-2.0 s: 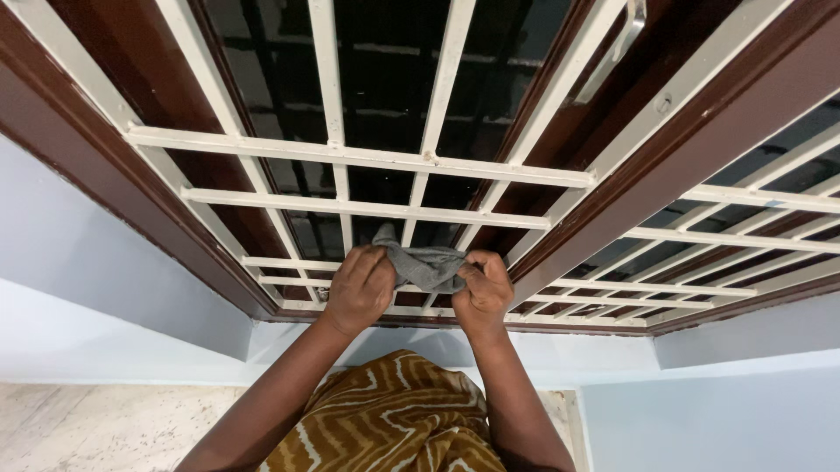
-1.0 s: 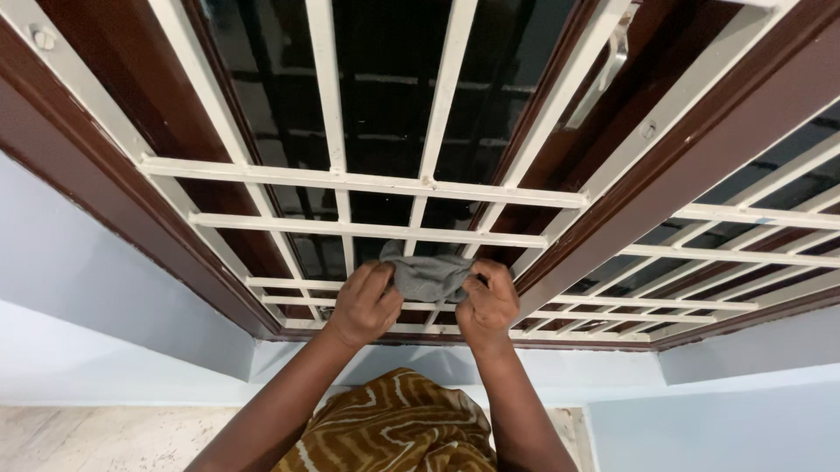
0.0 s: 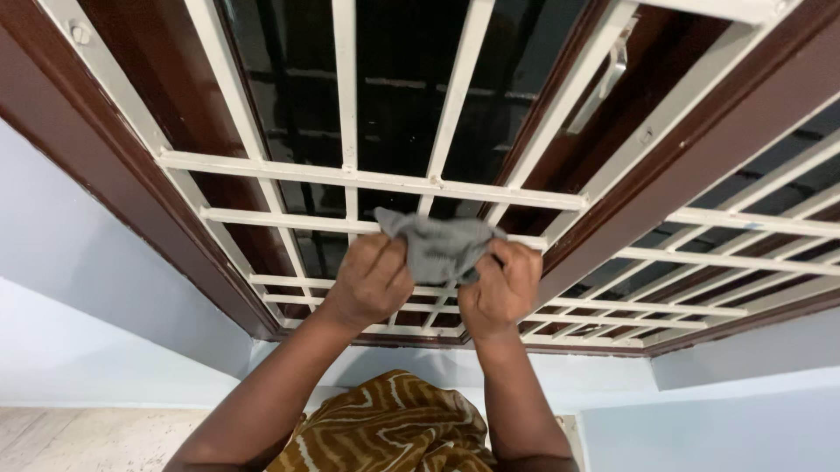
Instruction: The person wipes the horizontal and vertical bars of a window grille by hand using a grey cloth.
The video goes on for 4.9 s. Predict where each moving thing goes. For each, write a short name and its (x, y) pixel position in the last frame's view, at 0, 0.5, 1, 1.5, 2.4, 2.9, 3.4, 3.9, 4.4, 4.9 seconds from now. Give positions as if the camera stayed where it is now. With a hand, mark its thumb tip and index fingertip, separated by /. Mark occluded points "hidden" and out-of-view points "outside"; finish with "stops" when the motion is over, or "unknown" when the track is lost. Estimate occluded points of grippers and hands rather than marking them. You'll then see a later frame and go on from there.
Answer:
grey cloth: (442, 248) (423, 282) (415, 293) (451, 234) (443, 246) (430, 270) (429, 280) (423, 292) (403, 283) (394, 285)
left hand: (406, 261)/(401, 264) (399, 296)/(394, 296) (391, 306)/(385, 305) (410, 246)/(407, 244) (420, 260)/(410, 259) (399, 275)/(393, 265) (399, 287)/(394, 277) (399, 300)/(393, 290) (375, 294)/(372, 291) (361, 292)/(363, 276)
right hand: (482, 263)/(477, 251) (457, 293)/(453, 280) (448, 307)/(440, 294) (493, 240)/(492, 247) (475, 262)/(476, 251) (464, 288)/(461, 273) (464, 276)/(463, 279) (449, 288)/(452, 292) (443, 297)/(441, 283) (428, 290)/(426, 283)

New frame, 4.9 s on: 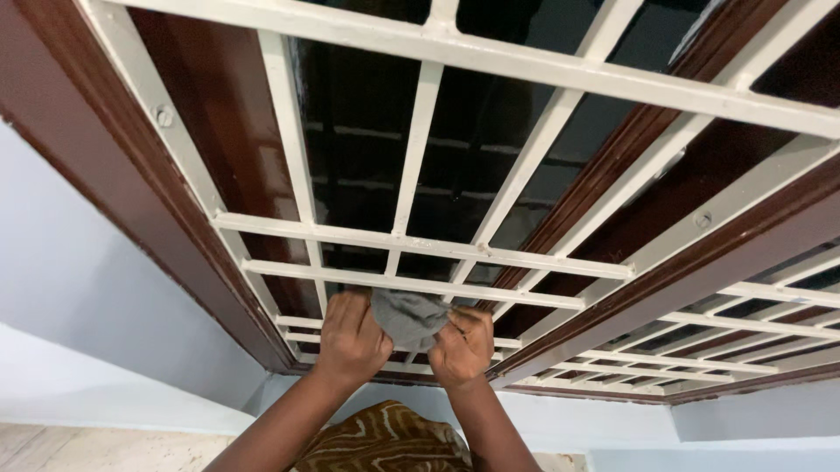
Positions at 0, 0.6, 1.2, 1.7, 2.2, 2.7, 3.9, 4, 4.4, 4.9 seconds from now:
grey cloth: (408, 317) (407, 336) (356, 308) (367, 349) (365, 353) (371, 322) (364, 340) (362, 338) (350, 305) (351, 334)
left hand: (374, 323)/(378, 307) (379, 339)/(378, 327) (330, 308)/(320, 296) (352, 360)/(338, 336) (347, 360)/(337, 334) (349, 329)/(335, 307) (345, 346)/(333, 332) (341, 342)/(331, 329) (336, 316)/(322, 297) (333, 336)/(322, 315)
right hand: (442, 324)/(441, 317) (433, 337)/(430, 333) (384, 311)/(396, 302) (409, 342)/(404, 342) (388, 357)/(389, 344) (410, 321)/(408, 316) (395, 347)/(380, 332) (393, 340)/(378, 329) (381, 299)/(379, 291) (383, 336)/(369, 320)

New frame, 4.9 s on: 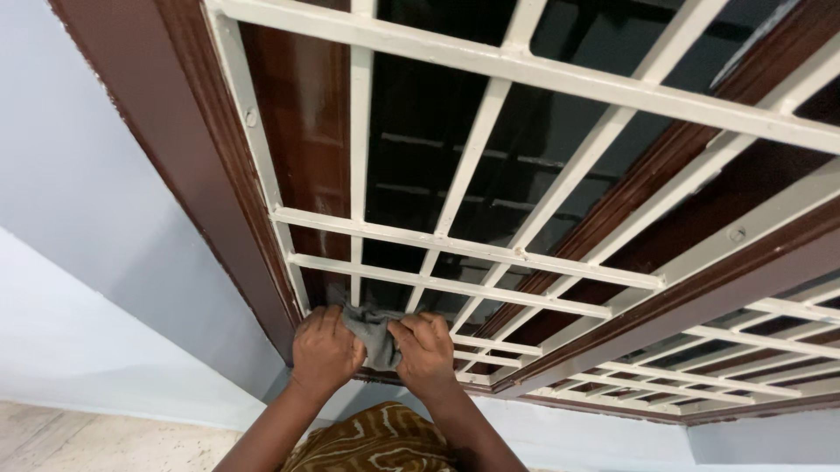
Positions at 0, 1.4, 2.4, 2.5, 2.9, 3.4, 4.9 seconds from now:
grey cloth: (373, 333) (486, 339) (389, 342) (370, 343) (327, 338) (328, 334) (429, 295)
left hand: (354, 335)/(345, 313) (466, 353)/(463, 340) (363, 351)/(369, 338) (349, 351)/(353, 336) (307, 348)/(309, 334) (307, 348)/(314, 326) (403, 300)/(404, 298)
right hand: (405, 337)/(392, 321) (503, 362)/(500, 341) (402, 352)/(399, 335) (389, 355)/(384, 337) (348, 355)/(338, 334) (343, 352)/(339, 339) (473, 308)/(461, 296)

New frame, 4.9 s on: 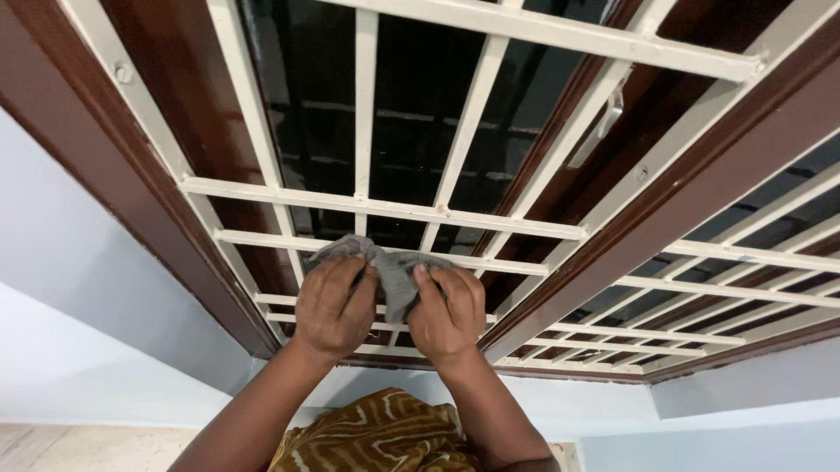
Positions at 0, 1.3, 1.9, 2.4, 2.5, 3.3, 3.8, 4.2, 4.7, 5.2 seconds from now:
grey cloth: (391, 271) (426, 291) (430, 292) (419, 299) (417, 300) (441, 260) (429, 291) (416, 309) (437, 288) (441, 267)
left hand: (368, 279)/(368, 276) (401, 311)/(406, 298) (410, 305)/(418, 298) (400, 311)/(411, 300) (400, 312)/(410, 301) (412, 261)/(422, 253) (396, 296)/(405, 291) (387, 316)/(395, 309) (400, 296)/(412, 285) (406, 276)/(418, 269)
right hand: (435, 280)/(421, 269) (452, 299)/(450, 303) (451, 305)/(444, 288) (436, 315)/(429, 299) (434, 318)/(427, 302) (473, 259)/(470, 254) (459, 301)/(453, 291) (447, 319)/(438, 311) (475, 297)/(473, 300) (476, 267)/(475, 268)

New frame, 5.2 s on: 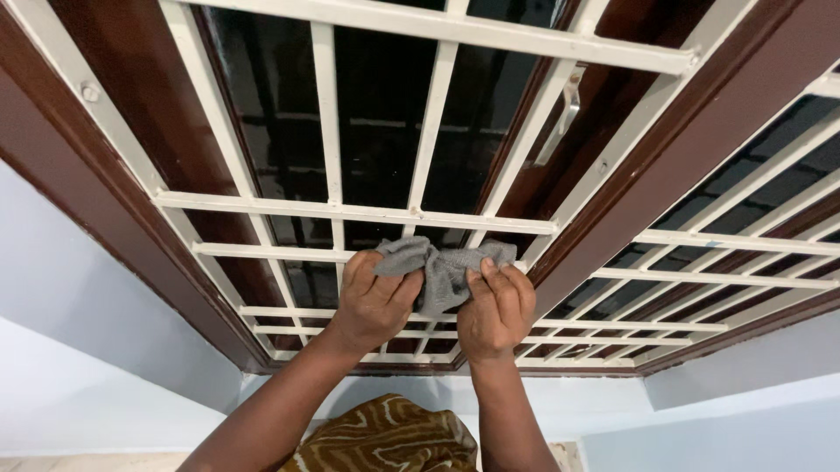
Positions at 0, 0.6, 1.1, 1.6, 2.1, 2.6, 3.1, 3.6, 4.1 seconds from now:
grey cloth: (442, 269) (482, 281) (384, 283) (306, 279) (377, 280) (480, 275) (503, 266) (383, 259) (291, 253)
left hand: (408, 278)/(420, 271) (443, 300)/(452, 288) (352, 294)/(355, 289) (278, 277)/(277, 279) (347, 290)/(349, 286) (449, 292)/(455, 281) (471, 283)/(478, 272) (356, 274)/(358, 264) (265, 250)/(269, 251)
right hand: (478, 268)/(476, 269) (515, 291)/(505, 277) (424, 297)/(412, 280) (347, 286)/(342, 274) (405, 285)/(404, 286) (499, 283)/(496, 282) (511, 271)/(516, 274) (402, 263)/(406, 263) (324, 262)/(322, 257)

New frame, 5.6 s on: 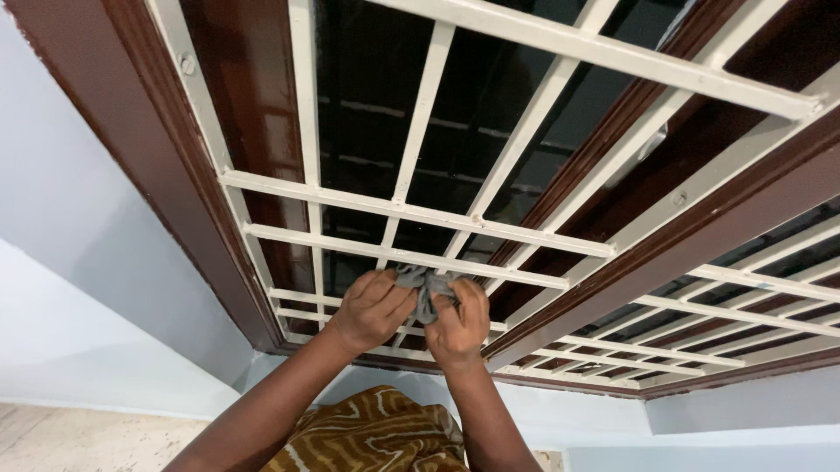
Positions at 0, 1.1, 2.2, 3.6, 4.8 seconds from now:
grey cloth: (427, 288) (386, 270) (357, 295) (443, 288) (459, 303)
left hand: (407, 299)/(414, 289) (366, 289)/(369, 274) (342, 309)/(349, 301) (420, 306)/(428, 297) (436, 327)/(445, 312)
right hand: (438, 304)/(437, 289) (419, 306)/(411, 282) (381, 319)/(370, 306) (473, 311)/(463, 295) (479, 330)/(472, 306)

